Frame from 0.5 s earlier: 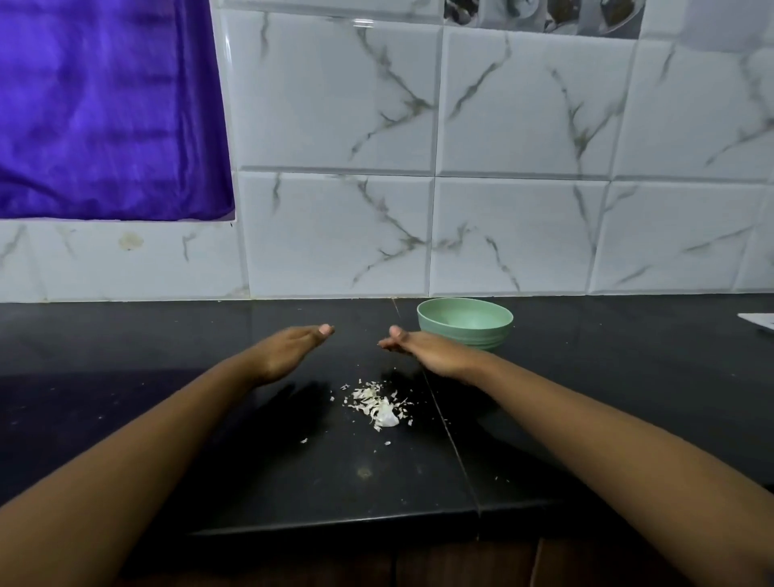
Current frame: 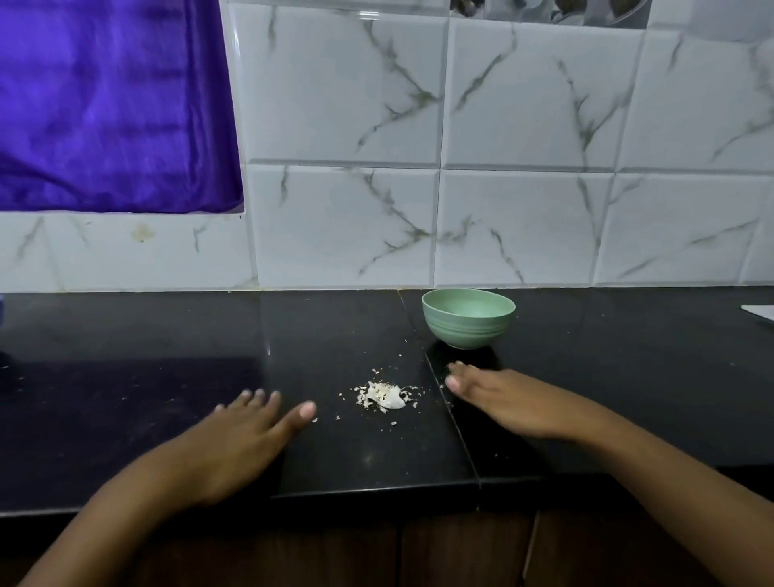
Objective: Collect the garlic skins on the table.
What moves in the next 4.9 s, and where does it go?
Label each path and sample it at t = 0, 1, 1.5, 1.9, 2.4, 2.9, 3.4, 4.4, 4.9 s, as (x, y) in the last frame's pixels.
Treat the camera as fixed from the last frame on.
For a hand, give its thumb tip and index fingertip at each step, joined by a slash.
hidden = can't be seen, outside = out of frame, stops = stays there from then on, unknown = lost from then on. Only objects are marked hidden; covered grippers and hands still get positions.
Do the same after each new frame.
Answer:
pile of white garlic skins: (382, 396) (385, 428) (407, 544) (402, 554) (399, 551) (393, 549) (387, 548) (389, 555) (391, 555)
left hand: (299, 435)/(296, 390) (413, 524)/(483, 535) (406, 508)/(477, 532) (413, 519)/(478, 538) (402, 522)/(472, 537) (398, 514)/(464, 523) (389, 517)/(460, 539) (403, 509)/(467, 519) unknown
right hand: (444, 380)/(440, 363) (435, 393)/(392, 394) (440, 471)/(379, 470) (425, 472)/(389, 463) (390, 373)/(364, 378) (387, 495)/(376, 490) (373, 395)/(339, 397) (401, 480)/(368, 477) (411, 342)/(399, 341)

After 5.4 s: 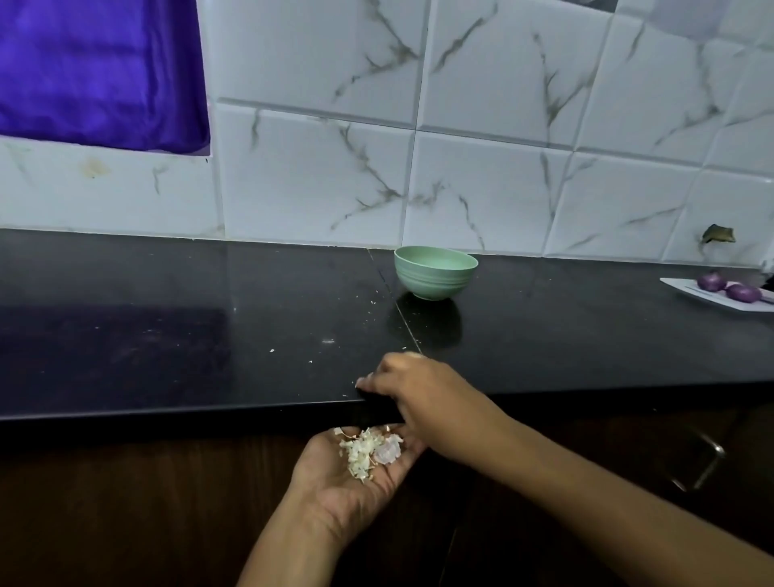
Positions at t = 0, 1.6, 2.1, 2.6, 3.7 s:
pile of white garlic skins: (369, 451) (342, 463) (348, 460) (353, 457) outside
left hand: (377, 412)/(422, 398) (345, 434)/(398, 441) unknown
right hand: (381, 401)/(342, 375) (374, 365)/(341, 358) (384, 305)/(367, 295) (362, 402)/(339, 363) outside

